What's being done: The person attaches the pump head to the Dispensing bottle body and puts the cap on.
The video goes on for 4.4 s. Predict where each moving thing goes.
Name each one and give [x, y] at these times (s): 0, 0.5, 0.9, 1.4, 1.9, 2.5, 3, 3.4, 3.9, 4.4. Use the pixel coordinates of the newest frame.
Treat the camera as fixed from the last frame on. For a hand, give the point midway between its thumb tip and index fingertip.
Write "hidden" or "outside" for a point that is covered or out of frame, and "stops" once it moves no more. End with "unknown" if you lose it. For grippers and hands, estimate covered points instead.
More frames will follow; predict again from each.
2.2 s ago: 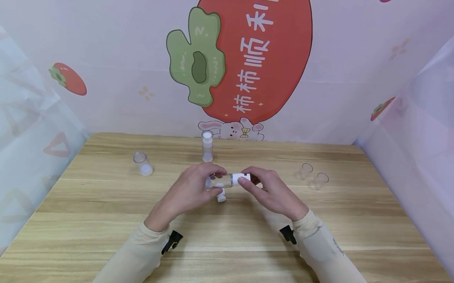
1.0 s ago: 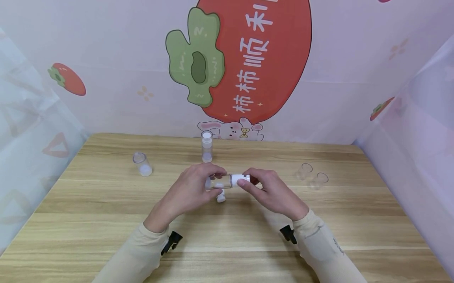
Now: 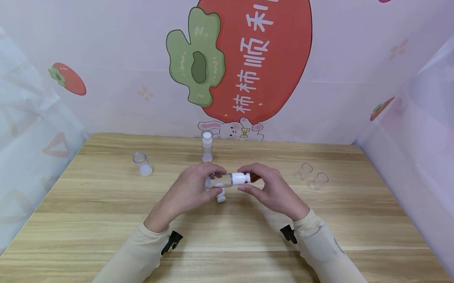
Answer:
right hand: [234, 183] [234, 185] [236, 185] [234, 182] [234, 184] [234, 185] [235, 185] [235, 184] [241, 180] [265, 167]

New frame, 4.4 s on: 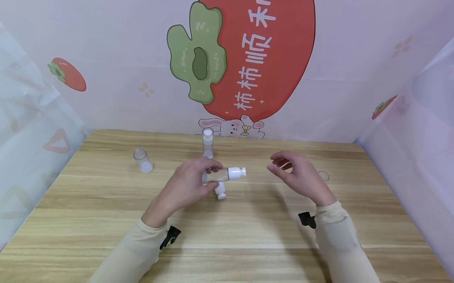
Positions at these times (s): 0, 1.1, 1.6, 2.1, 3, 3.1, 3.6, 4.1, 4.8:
clear plastic cap: [305, 169] [305, 169] [305, 169] [305, 169] [298, 163] [294, 163] [285, 163] [274, 165] [266, 168]
right hand: [266, 165] [296, 160] [298, 165] [299, 166] [290, 162] [289, 162] [281, 164] [275, 167] [266, 169]

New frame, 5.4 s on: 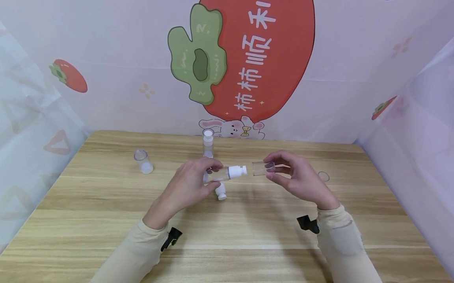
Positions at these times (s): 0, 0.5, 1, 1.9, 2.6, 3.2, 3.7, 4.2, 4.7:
clear dispensing bottle body: [216, 175] [217, 177] [219, 178] [222, 181] [221, 181] [221, 181] [222, 178] [219, 174] [214, 165]
white pump head: [237, 171] [238, 172] [240, 174] [243, 177] [242, 177] [242, 177] [244, 174] [239, 167] [228, 152]
clear plastic cap: [263, 168] [258, 170] [255, 172] [246, 177] [243, 177] [244, 177] [246, 173] [241, 166] [229, 150]
left hand: [217, 178] [218, 179] [221, 181] [223, 183] [224, 182] [225, 183] [226, 181] [223, 175] [216, 165]
right hand: [263, 171] [258, 172] [254, 175] [246, 180] [242, 180] [242, 180] [243, 175] [250, 172] [249, 175]

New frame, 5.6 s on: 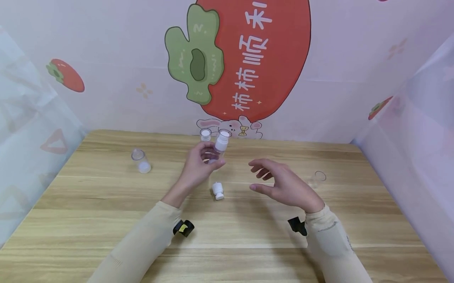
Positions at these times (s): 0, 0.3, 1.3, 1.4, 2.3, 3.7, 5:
clear dispensing bottle body: [216, 155] [221, 153] [230, 154] stops
white pump head: [222, 140] [226, 138] [233, 137] stops
clear plastic cap: [223, 138] [227, 137] [234, 136] stops
left hand: [218, 154] [223, 150] [230, 147] [229, 148] [229, 149] [227, 150] [220, 155]
right hand: [247, 178] [248, 179] [254, 187] [254, 187] [252, 188] [249, 190] [248, 191]

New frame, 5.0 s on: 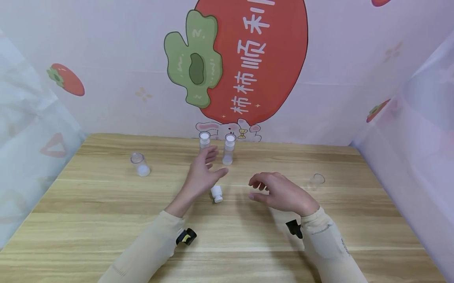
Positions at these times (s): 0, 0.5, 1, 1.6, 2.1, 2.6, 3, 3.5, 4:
left hand: [219, 158] [213, 161] [204, 160] [174, 148] [144, 141] [135, 147] [138, 159] stops

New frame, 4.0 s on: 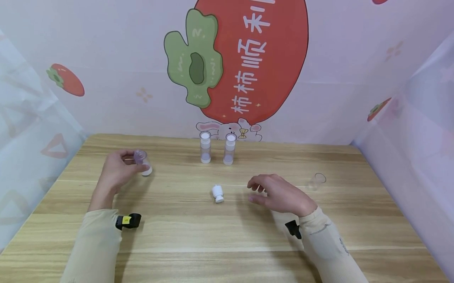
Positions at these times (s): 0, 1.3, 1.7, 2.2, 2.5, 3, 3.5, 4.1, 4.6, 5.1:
clear dispensing bottle body: [143, 163] [162, 151] [161, 151] [161, 152] [165, 151] [169, 153] [171, 153] [180, 157] [188, 160] [195, 164]
white pump head: [218, 193] [218, 193] [218, 193] [218, 193] [217, 192] [218, 190] [222, 190] [231, 187] [239, 181] [242, 176]
left hand: [139, 160] [159, 150] [160, 150] [161, 150] [164, 152] [171, 154] [175, 155] [183, 160] [189, 163] [198, 168]
right hand: [246, 195] [233, 193] [226, 193] [216, 192] [214, 193] [213, 193] [216, 193] [225, 191] [232, 184] [236, 180]

